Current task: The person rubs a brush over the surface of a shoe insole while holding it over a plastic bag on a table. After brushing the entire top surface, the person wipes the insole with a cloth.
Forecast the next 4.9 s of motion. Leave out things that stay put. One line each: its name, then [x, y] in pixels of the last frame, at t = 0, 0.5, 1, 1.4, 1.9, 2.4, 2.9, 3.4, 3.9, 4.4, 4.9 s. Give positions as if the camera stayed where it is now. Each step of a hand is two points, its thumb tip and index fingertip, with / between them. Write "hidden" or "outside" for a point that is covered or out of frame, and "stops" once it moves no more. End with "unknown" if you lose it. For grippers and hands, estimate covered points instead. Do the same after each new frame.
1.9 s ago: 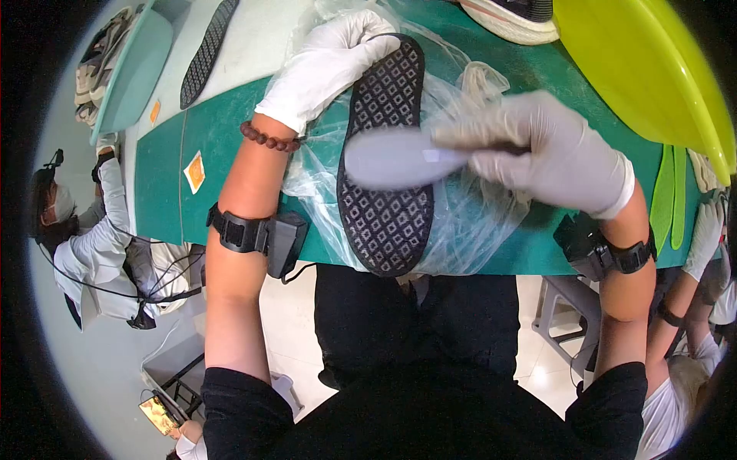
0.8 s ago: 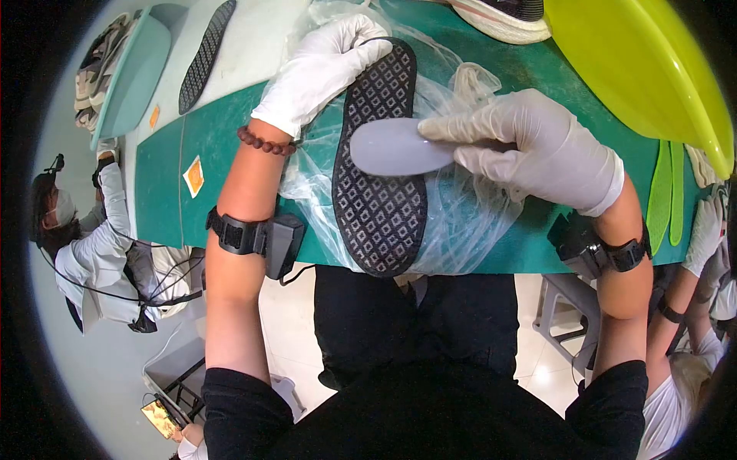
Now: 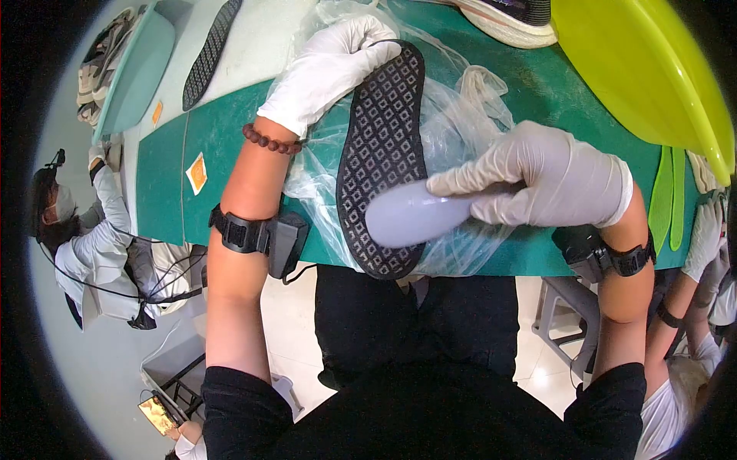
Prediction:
pale lavender plastic brush: [440, 207] [439, 155] [442, 210] [442, 197] [446, 148] [442, 205] [448, 148] [442, 175] [448, 194] [441, 152] [444, 190]
right hand: [479, 206]/[440, 177] [477, 170]/[449, 142] [483, 212]/[450, 191] [482, 202]/[446, 176] [480, 163]/[452, 133] [480, 209]/[449, 186] [481, 172]/[454, 144] [477, 181]/[440, 153] [483, 190]/[450, 169] [481, 178]/[449, 148] [480, 192]/[448, 165]

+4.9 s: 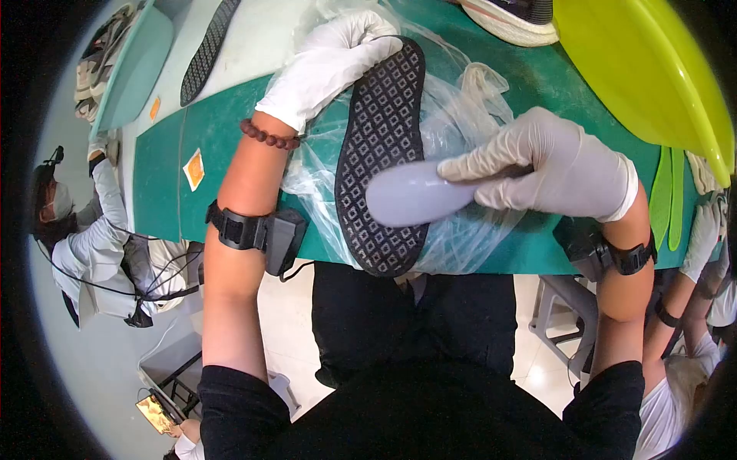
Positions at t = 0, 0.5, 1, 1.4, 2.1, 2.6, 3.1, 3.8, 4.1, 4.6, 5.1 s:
pale lavender plastic brush: [444, 186] [439, 168] [446, 189] [444, 212] [441, 185] [443, 141] [440, 174] [438, 165] [444, 196] [447, 146] [446, 185]
right hand: [482, 189]/[449, 161] [479, 179]/[444, 148] [486, 196]/[448, 172] [489, 213]/[446, 186] [490, 189]/[446, 155] [487, 177]/[444, 140] [489, 180]/[447, 151] [483, 178]/[443, 146] [493, 200]/[450, 178] [496, 174]/[454, 145] [498, 189]/[453, 162]

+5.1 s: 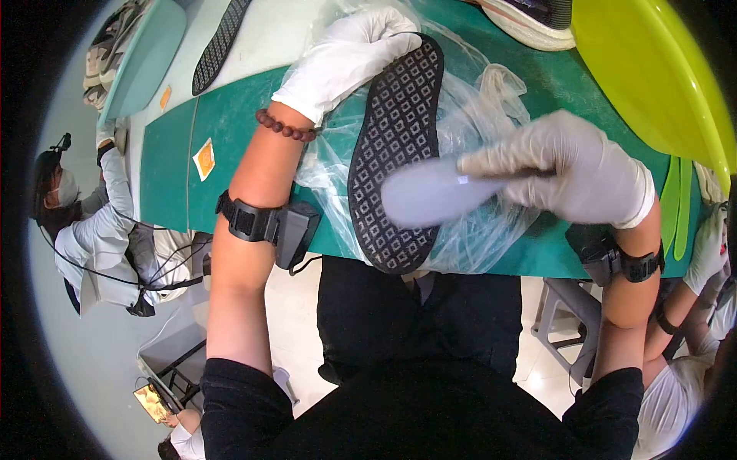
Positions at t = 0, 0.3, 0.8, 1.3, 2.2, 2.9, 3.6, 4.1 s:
pale lavender plastic brush: [463, 184] [462, 171] [460, 150] [452, 138] [456, 195] [456, 181] [463, 124] [456, 186]
right hand: [514, 190]/[471, 160] [511, 168]/[468, 142] [504, 159]/[466, 125] [496, 161]/[457, 123] [507, 205]/[457, 173] [505, 183]/[461, 151] [502, 162]/[466, 119] [507, 186]/[459, 146]

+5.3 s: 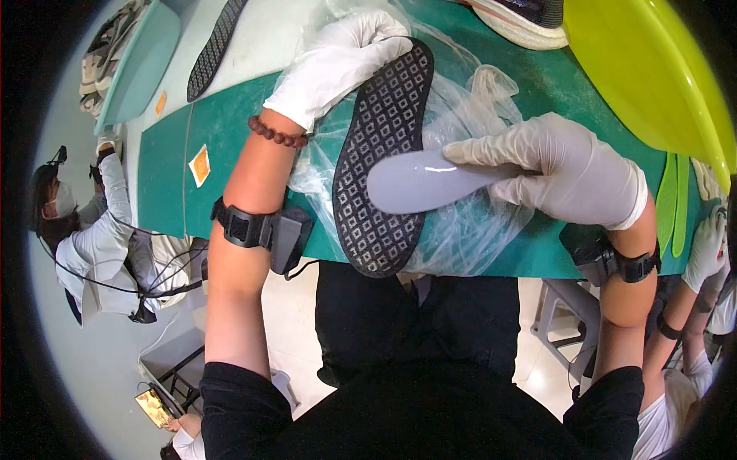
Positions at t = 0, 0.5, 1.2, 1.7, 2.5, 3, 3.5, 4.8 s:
pale lavender plastic brush: [451, 176] [456, 137] [456, 183] [463, 140] [457, 193] [463, 149] [463, 163] [464, 164]
right hand: [500, 170]/[457, 134] [500, 158]/[460, 116] [508, 183]/[460, 146] [505, 163]/[467, 122] [503, 182]/[462, 152] [511, 170]/[471, 133] [508, 172]/[470, 137] [514, 164]/[478, 135]

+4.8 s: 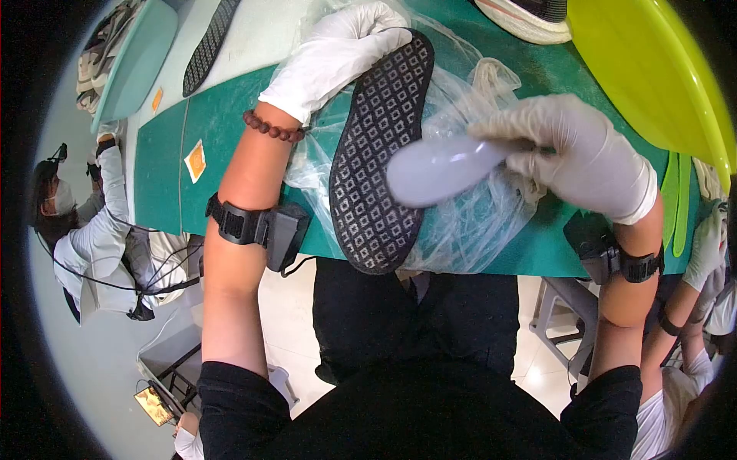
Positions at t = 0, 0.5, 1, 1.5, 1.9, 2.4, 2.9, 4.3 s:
pale lavender plastic brush: [466, 160] [473, 210] [466, 150] [458, 143] [462, 109] [442, 191] [456, 95] [449, 125]
right hand: [517, 160]/[481, 130] [519, 185]/[483, 165] [515, 166]/[482, 136] [505, 153]/[474, 116] [508, 133]/[481, 85] [491, 192]/[449, 155] [507, 134]/[472, 74] [499, 148]/[462, 109]

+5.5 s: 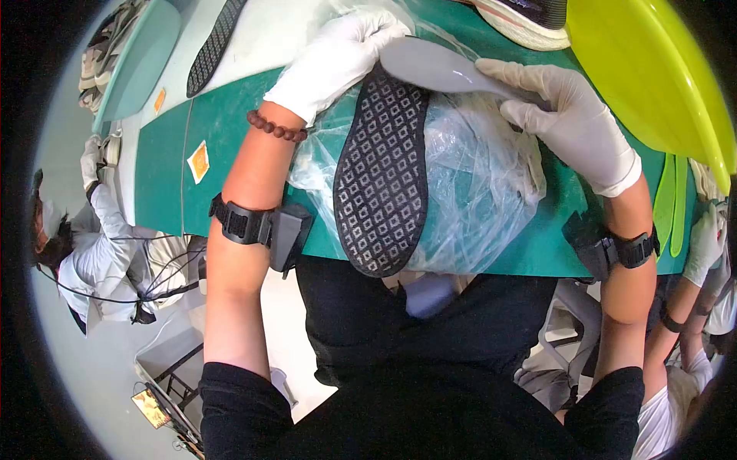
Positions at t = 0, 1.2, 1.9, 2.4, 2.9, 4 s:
pale lavender plastic brush: [464, 76] [446, 179] [445, 175] [449, 194] [446, 148] [444, 157]
right hand: [503, 127]/[474, 80] [504, 189]/[457, 155] [498, 194]/[458, 151] [500, 204]/[457, 174] [501, 181]/[459, 133] [495, 183]/[453, 139]

